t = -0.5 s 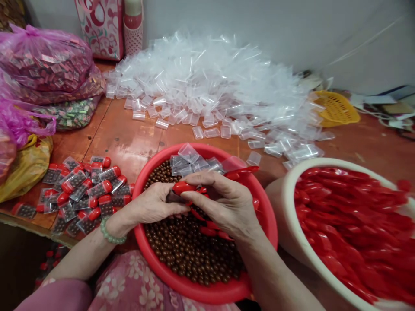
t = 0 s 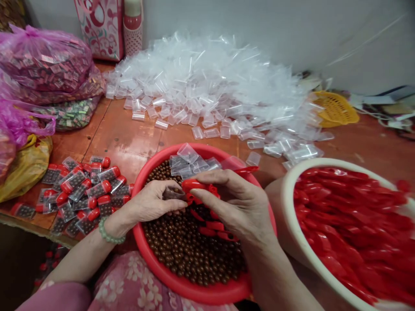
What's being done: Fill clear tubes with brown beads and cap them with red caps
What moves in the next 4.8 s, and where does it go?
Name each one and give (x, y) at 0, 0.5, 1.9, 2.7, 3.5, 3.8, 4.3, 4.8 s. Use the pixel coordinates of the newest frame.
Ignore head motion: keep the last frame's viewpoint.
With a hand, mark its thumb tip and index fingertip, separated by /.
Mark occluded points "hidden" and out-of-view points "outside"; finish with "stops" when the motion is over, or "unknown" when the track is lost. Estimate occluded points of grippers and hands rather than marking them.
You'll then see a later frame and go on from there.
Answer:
clear plastic tube: (174, 194) (178, 200) (177, 203) (176, 201) (170, 194) (170, 203) (170, 209) hidden
red cap: (191, 185) (197, 171) (187, 196) (182, 189) (173, 184) (176, 185) (170, 193) hidden
left hand: (192, 207)/(191, 201) (191, 213)/(197, 207) (197, 218)/(194, 208) (195, 214)/(188, 211) (188, 199)/(180, 210) (172, 179)/(179, 212) (171, 182)/(172, 196) unknown
right hand: (194, 191)/(198, 186) (198, 176)/(202, 165) (190, 199)/(185, 194) (185, 192)/(184, 185) (162, 223)/(174, 182) (165, 203)/(172, 181) (166, 207)/(166, 190) (185, 209)/(181, 194)

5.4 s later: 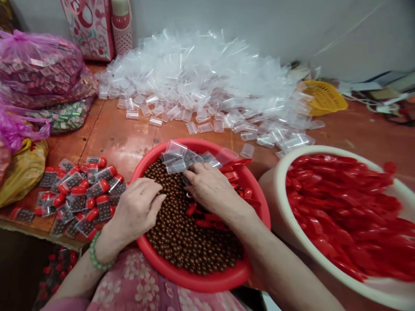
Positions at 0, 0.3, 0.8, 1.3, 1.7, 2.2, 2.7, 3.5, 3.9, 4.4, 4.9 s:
clear plastic tube: hidden (187, 182) (179, 187) (175, 188) (172, 188) (172, 189) (172, 185) (163, 187) stops
red cap: hidden hidden hidden hidden hidden hidden (190, 202) (198, 194) (192, 190) (179, 191) (178, 191)
left hand: (160, 196)/(163, 191) (165, 200)/(163, 199) (158, 194)/(164, 190) (160, 197)/(166, 175) (164, 185)/(168, 173) (175, 197)/(180, 178) (175, 193)/(174, 170) (174, 193)/(176, 184) (176, 193)/(173, 187) (176, 194)/(174, 191) (179, 193)/(177, 188)
right hand: (187, 186)/(185, 180) (181, 192)/(179, 184) (184, 190)/(179, 187) (177, 187)/(167, 184) (170, 198)/(157, 188) (171, 204)/(167, 198) (186, 207)/(186, 196) (198, 196)/(193, 191) (192, 194)/(191, 183) (177, 196)/(176, 186) (177, 196)/(170, 184)

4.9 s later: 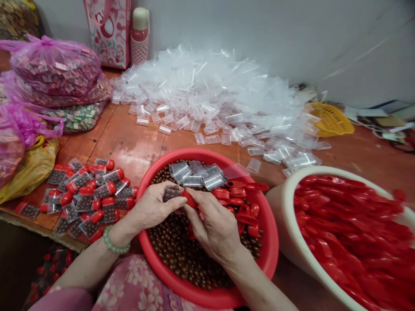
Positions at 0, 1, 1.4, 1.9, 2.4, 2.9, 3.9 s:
clear plastic tube: (172, 194) (180, 201) (178, 197) (179, 196) (174, 199) (171, 201) hidden
red cap: (189, 199) (197, 201) (191, 191) (200, 188) (181, 190) (176, 189) hidden
left hand: (191, 201)/(188, 196) (191, 218)/(198, 201) (194, 208)/(195, 206) (194, 206)/(195, 202) (190, 205)/(190, 208) (185, 201)/(185, 205) (169, 191)/(176, 200)
right hand: (188, 203)/(181, 191) (195, 202)/(190, 197) (193, 192)/(188, 186) (201, 189)/(196, 184) (180, 198)/(181, 188) (163, 207)/(176, 181) (157, 219)/(158, 195)

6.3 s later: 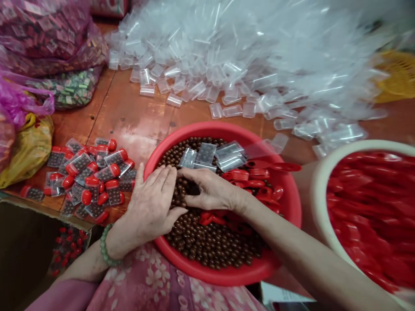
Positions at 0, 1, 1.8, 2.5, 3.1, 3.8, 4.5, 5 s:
clear plastic tube: (189, 186) (186, 191) (198, 194) (193, 195) (193, 193) (186, 185) (191, 187) (188, 187)
red cap: hidden hidden hidden hidden hidden (217, 195) (217, 177) (223, 180)
left hand: (185, 207)/(176, 171) (200, 202)/(195, 196) (201, 205)/(208, 202) (206, 201)/(207, 195) (204, 201)/(205, 196) (208, 191)/(200, 189) (207, 198)/(207, 191) (203, 196)/(201, 192)
right hand: (185, 195)/(174, 186) (212, 191)/(204, 180) (223, 204)/(214, 206) (228, 208)/(215, 207) (231, 208)/(227, 214) (218, 199)/(210, 196) (213, 181)/(220, 175) (217, 183)/(221, 180)

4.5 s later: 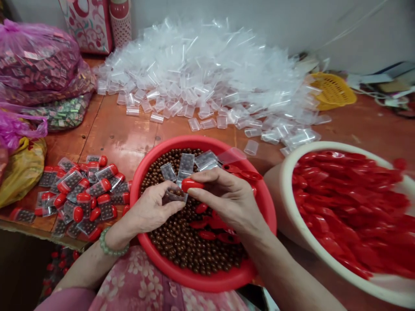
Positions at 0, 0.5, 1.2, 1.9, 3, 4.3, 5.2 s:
red cap: (192, 185) (199, 187) (175, 188) (171, 189) (152, 207) hidden hidden
clear plastic tube: hidden hidden hidden hidden hidden (167, 170) (177, 205)
left hand: (187, 205)/(188, 198) (185, 203)/(184, 199) (188, 205)/(197, 191) (185, 203)/(184, 205) (151, 189)/(154, 212) (153, 190)/(159, 181) (172, 221)/(172, 210)
right hand: (189, 188)/(194, 183) (195, 190)/(198, 187) (177, 191)/(177, 188) (163, 207)/(167, 186) (153, 218)/(145, 200) (166, 173)/(163, 167) (174, 210)/(175, 214)

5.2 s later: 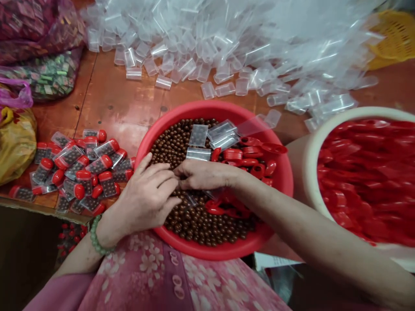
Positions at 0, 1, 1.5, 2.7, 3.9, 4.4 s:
clear plastic tube: (182, 181) (172, 175) (170, 168) (169, 161) (179, 165) (174, 164)
red cap: hidden hidden hidden hidden (208, 176) (190, 171)
left hand: (179, 197)/(179, 186) (181, 182)/(185, 176) (180, 175)/(185, 165) (185, 177)/(184, 148) (200, 176)/(194, 158) (199, 179)/(192, 156)
right hand: (179, 186)/(181, 190) (193, 206)/(181, 201) (182, 191)/(179, 194) (199, 180)/(194, 171) (210, 182)/(200, 178) (194, 178)/(197, 180)

